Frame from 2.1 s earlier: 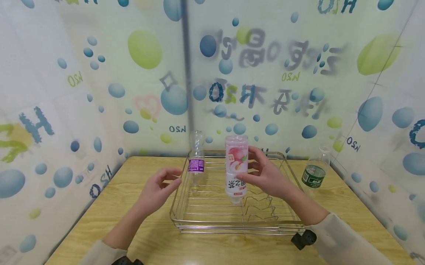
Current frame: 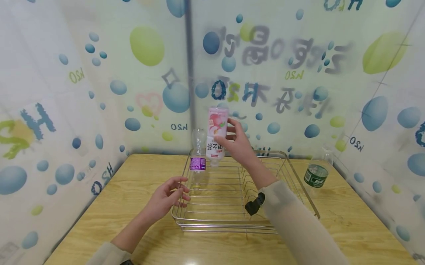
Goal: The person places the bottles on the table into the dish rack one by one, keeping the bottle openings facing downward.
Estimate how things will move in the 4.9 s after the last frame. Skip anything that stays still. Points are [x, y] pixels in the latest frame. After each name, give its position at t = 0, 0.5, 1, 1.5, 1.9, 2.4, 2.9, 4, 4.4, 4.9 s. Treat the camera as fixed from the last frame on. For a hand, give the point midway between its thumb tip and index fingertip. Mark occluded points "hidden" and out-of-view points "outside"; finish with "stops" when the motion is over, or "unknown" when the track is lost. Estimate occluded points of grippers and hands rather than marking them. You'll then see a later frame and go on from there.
pink-labeled peach tea bottle: [216, 135] [216, 134] [218, 140] [217, 151] [215, 156] [214, 159] stops
right hand: [217, 127] [217, 126] [219, 133] [216, 144] [215, 148] [214, 151] [215, 152] [214, 154] [216, 152] [221, 132]

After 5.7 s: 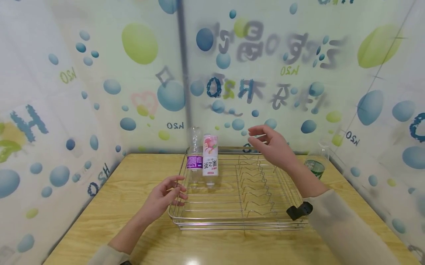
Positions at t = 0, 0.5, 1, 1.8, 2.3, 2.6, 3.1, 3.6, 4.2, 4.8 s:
clear bottle with green label: [317, 165] [317, 165] [317, 165] [315, 168] [315, 168] [319, 163] [329, 150] [312, 145] [280, 152] [263, 156]
right hand: [246, 135] [282, 143] [327, 150] [317, 162] [312, 162] [317, 158] [326, 144] [309, 137] [276, 142] [260, 150]

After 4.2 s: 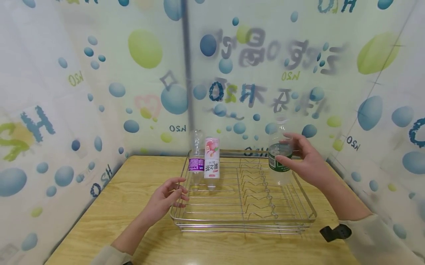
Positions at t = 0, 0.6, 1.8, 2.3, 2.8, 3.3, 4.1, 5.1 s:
clear bottle with green label: [281, 153] [264, 157] [246, 170] [241, 172] [234, 169] [235, 171] [235, 170] [231, 162]
left hand: [180, 185] [177, 180] [230, 164] [219, 169] [208, 166] [208, 168] [221, 178] [224, 173]
right hand: [277, 145] [261, 153] [242, 171] [247, 171] [254, 170] [255, 169] [249, 153] [237, 149]

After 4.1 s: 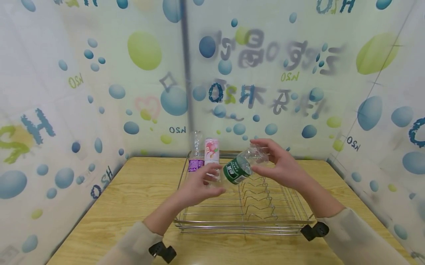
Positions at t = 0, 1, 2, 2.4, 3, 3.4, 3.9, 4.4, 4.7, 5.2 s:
clear bottle with green label: [234, 172] [230, 164] [234, 162] [241, 159] [244, 157] [245, 155] [239, 142] [232, 136] [229, 137] [228, 140]
left hand: [221, 179] [224, 174] [217, 173] [193, 172] [178, 184] [181, 189] stops
right hand: [248, 154] [237, 150] [233, 153] [240, 150] [243, 147] [244, 145] [239, 131] [232, 124] [229, 125] [227, 130]

